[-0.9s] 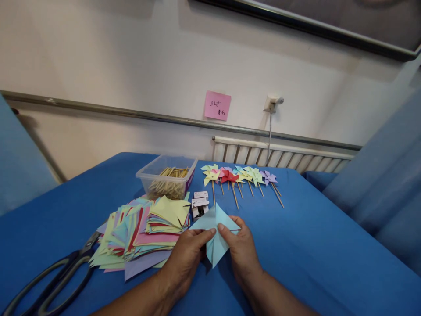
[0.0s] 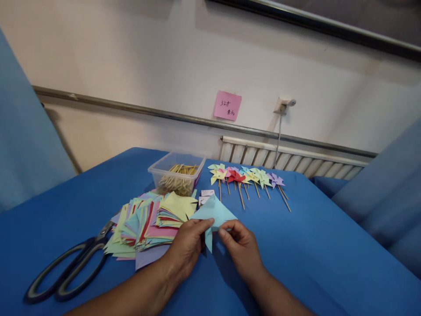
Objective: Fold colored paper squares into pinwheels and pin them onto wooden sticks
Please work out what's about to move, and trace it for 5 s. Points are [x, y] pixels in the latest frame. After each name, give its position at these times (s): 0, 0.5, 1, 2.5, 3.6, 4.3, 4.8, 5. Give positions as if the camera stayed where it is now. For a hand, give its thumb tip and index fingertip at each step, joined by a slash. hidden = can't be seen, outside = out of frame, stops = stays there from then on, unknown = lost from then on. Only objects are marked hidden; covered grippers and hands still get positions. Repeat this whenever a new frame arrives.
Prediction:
light blue paper pinwheel: [214, 217] [216, 220] [217, 221] [218, 222] [218, 223] [219, 224] [226, 236] [227, 228]
left hand: [216, 218]/[216, 226] [220, 221]/[219, 229] [220, 221]/[214, 233] [222, 225]/[218, 234] [223, 224]/[218, 237] [221, 224]/[219, 232] [227, 237]/[220, 241] [225, 229]/[224, 230]
right hand: [220, 233]/[220, 233] [223, 228]/[227, 234] [222, 232]/[228, 237] [224, 229]/[227, 236] [227, 228]/[228, 236] [230, 223]/[234, 211] [224, 231]/[227, 221] [229, 222]/[232, 214]

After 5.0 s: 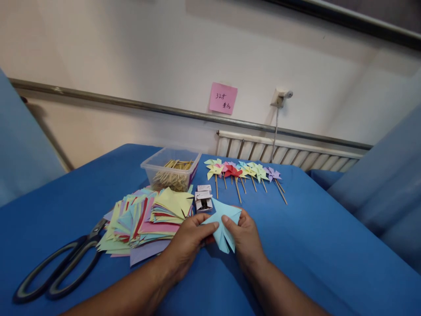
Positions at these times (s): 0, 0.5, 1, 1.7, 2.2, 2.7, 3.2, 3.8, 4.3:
light blue paper pinwheel: [222, 223] [222, 221] [207, 210] [210, 216] [212, 216] [215, 218] [215, 219] [216, 226] [217, 234]
left hand: [220, 224]/[219, 225] [219, 221]/[218, 225] [204, 209]/[204, 211] [209, 214]/[206, 218] [211, 215]/[206, 224] [216, 219]/[211, 227] [216, 219]/[211, 227] [217, 224]/[212, 230] [218, 232]/[210, 236]
right hand: [224, 217]/[227, 209] [225, 216]/[233, 208] [221, 224]/[228, 203] [220, 226]/[217, 223] [217, 226]/[218, 231] [219, 223]/[224, 230] [219, 224]/[224, 231] [227, 217]/[226, 211] [217, 229]/[221, 217]

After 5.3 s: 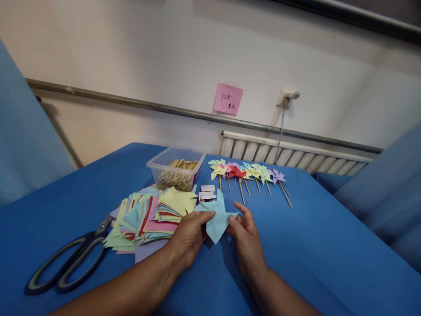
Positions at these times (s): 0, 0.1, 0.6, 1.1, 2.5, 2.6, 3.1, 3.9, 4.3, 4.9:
light blue paper pinwheel: [216, 216] [212, 214] [211, 214] [216, 215] [218, 217] [218, 217] [217, 219] [221, 224] [221, 224] [218, 221]
left hand: [217, 212]/[218, 214] [212, 210]/[213, 209] [209, 210]/[210, 209] [217, 216]/[218, 217] [221, 220]/[218, 228] [221, 220]/[217, 229] [220, 220]/[218, 227] [222, 225]/[218, 230] [223, 227]/[221, 223] [218, 218]/[214, 223]
right hand: [230, 215]/[234, 204] [230, 215]/[233, 202] [215, 239]/[212, 225] [222, 225]/[224, 230] [222, 223]/[226, 230] [222, 223]/[226, 230] [224, 222]/[227, 223] [223, 223]/[227, 215] [222, 223]/[227, 215] [230, 216]/[230, 212]

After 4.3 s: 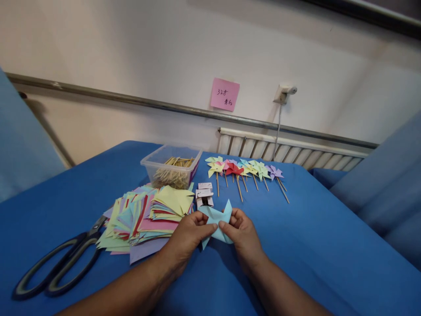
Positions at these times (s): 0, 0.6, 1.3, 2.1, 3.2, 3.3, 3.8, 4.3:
light blue paper pinwheel: [218, 222] [215, 219] [196, 200] stops
left hand: [220, 225]/[218, 221] [214, 216]/[210, 221] [197, 197]/[193, 207] stops
right hand: [219, 221]/[224, 213] [227, 214]/[227, 210] [215, 217]/[209, 212] [206, 204]/[203, 205] [206, 206]/[203, 206] [205, 206]/[202, 206] [205, 207]/[202, 207] [206, 208]/[205, 208]

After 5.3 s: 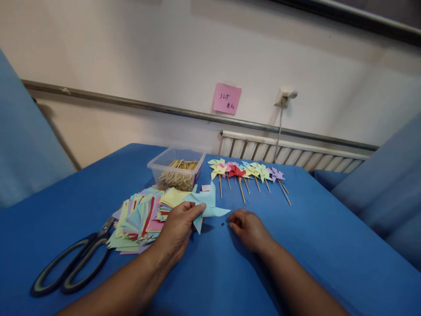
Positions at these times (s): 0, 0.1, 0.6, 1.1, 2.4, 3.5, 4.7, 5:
light blue paper pinwheel: [207, 206] [207, 206] [210, 209] [211, 209] [213, 212] [220, 214] stops
left hand: [206, 203]/[202, 212] [207, 204]/[203, 213] [209, 208]/[206, 213] [210, 209]/[209, 213] [214, 212]/[209, 218] [221, 220]/[218, 225] stops
right hand: [231, 224]/[227, 223] [228, 226]/[227, 224] [222, 225]/[224, 228] [224, 222]/[224, 225] [238, 213]/[236, 216] [227, 222]/[226, 226] stops

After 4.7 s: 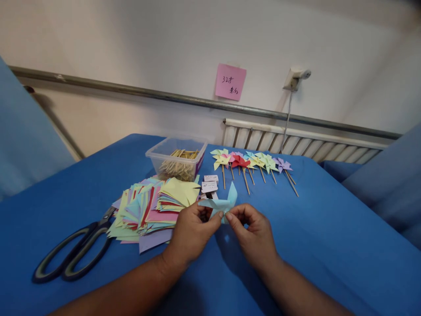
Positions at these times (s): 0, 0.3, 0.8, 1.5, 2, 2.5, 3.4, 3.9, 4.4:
right hand: [230, 215]/[229, 219] [229, 215]/[229, 220] [229, 215]/[231, 219] [227, 217]/[226, 209] [227, 216]/[226, 213] [227, 217]/[228, 216] stops

